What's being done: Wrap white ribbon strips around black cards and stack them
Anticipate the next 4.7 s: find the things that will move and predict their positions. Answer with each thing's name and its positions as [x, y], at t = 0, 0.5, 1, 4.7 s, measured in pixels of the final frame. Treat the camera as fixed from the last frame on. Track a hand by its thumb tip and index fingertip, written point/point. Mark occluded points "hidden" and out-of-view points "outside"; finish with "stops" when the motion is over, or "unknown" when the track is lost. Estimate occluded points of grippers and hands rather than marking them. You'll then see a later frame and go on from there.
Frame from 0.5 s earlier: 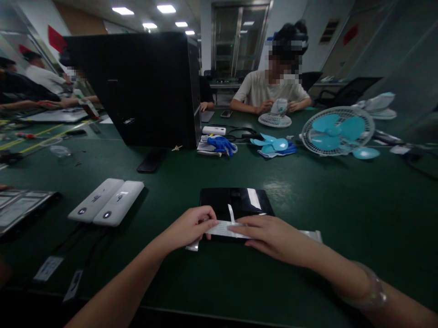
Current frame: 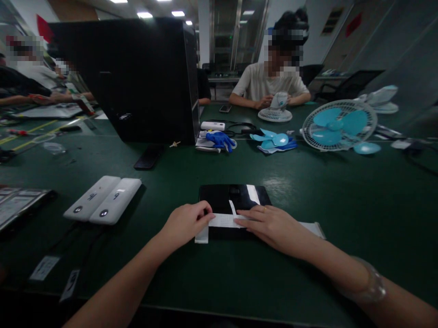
glossy black card: [235, 206] [235, 206] [235, 207] [412, 196]
left hand: [213, 216]/[211, 216] [214, 218]/[209, 210] [204, 197]/[198, 196] [203, 201]/[202, 197]
right hand: [252, 228]/[235, 221] [245, 238]/[235, 224] [250, 233]/[235, 211] unknown

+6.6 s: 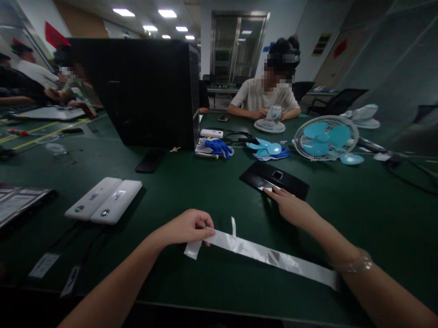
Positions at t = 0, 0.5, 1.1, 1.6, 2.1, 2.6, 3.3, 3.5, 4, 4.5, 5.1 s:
white ribbon strip: [260, 253] [257, 269] [257, 264] [255, 265] [244, 220] [243, 226] [245, 221] stops
glossy black card: [275, 183] [239, 200] [234, 202] [225, 207] stops
left hand: [215, 234]/[213, 234] [210, 239]/[208, 239] [212, 240]/[211, 240] [211, 242]/[211, 242] [213, 216]/[213, 216] [208, 210]/[210, 211] [206, 201]/[208, 204] [205, 207]/[205, 207] [205, 213]/[204, 215] [197, 194]/[197, 197] [199, 198]/[199, 193]
right hand: [279, 203]/[265, 188] [253, 230]/[232, 217] [247, 233]/[235, 199] [247, 236]/[229, 205] [246, 233]/[229, 216] [241, 233]/[226, 220] [240, 226]/[224, 215] [241, 222]/[226, 214] [237, 227]/[225, 218] [238, 237]/[226, 211] [239, 237]/[227, 203]

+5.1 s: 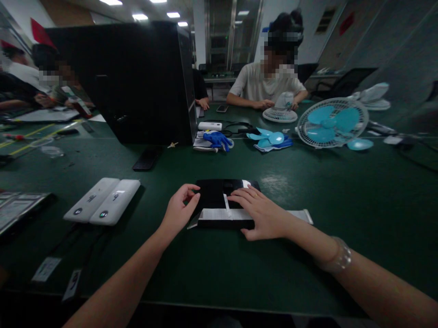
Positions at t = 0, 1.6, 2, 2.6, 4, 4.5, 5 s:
white ribbon strip: [249, 215] hidden hidden [308, 169] [257, 221] [259, 223] [263, 232]
glossy black card: [229, 200] hidden [399, 186] [399, 186] hidden [393, 184] [377, 184]
left hand: [198, 194]/[198, 190] [198, 196]/[200, 190] [198, 195]/[199, 189] [195, 189]/[203, 190] [210, 210]/[210, 215] [210, 211]/[210, 217] [212, 215]/[214, 216]

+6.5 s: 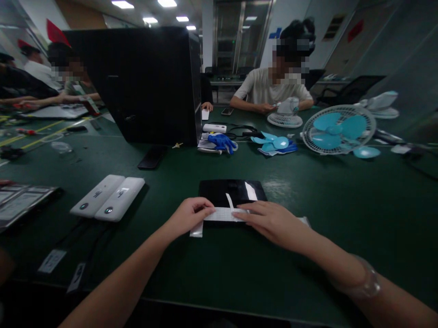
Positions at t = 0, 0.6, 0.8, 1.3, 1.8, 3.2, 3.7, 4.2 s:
white ribbon strip: [250, 217] [253, 215] [253, 215] [252, 215] [253, 215] [383, 195] [378, 191] [371, 185]
glossy black card: [233, 201] [233, 201] [233, 201] [233, 201] [232, 201] [396, 194] [414, 195] [414, 195]
left hand: [214, 209]/[215, 212] [210, 212]/[211, 206] [210, 213]/[209, 211] [206, 201]/[202, 202] [205, 201]/[203, 201] stops
right hand: [254, 224]/[234, 215] [251, 220]/[234, 213] [243, 227]/[233, 213] [244, 234]/[232, 211] [246, 231]/[231, 195] [371, 191]/[392, 193] unknown

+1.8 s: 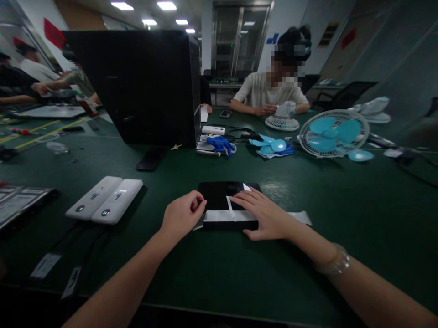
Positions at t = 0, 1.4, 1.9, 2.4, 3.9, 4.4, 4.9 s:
white ribbon strip: [252, 217] [377, 196] [372, 192] [366, 188] [256, 217] stops
glossy black card: [231, 203] [390, 196] [407, 198] [407, 198] [391, 193] [385, 193] [377, 193]
left hand: [204, 203]/[202, 203] [204, 206]/[203, 203] [204, 205]/[204, 202] [204, 205]/[204, 202] [209, 210]/[214, 207] stops
right hand: [245, 233]/[230, 197] [366, 193]/[385, 195] unknown

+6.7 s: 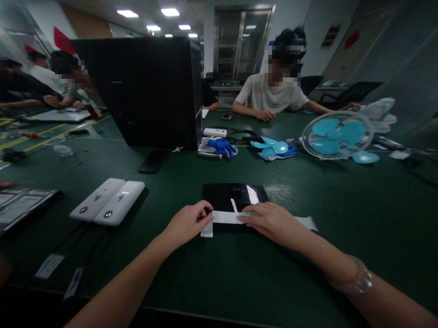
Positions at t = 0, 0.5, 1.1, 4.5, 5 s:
left hand: [213, 217]/[213, 213] [214, 219]/[213, 216] [210, 210]/[206, 209] [203, 202]/[206, 205] [208, 203]/[215, 208]

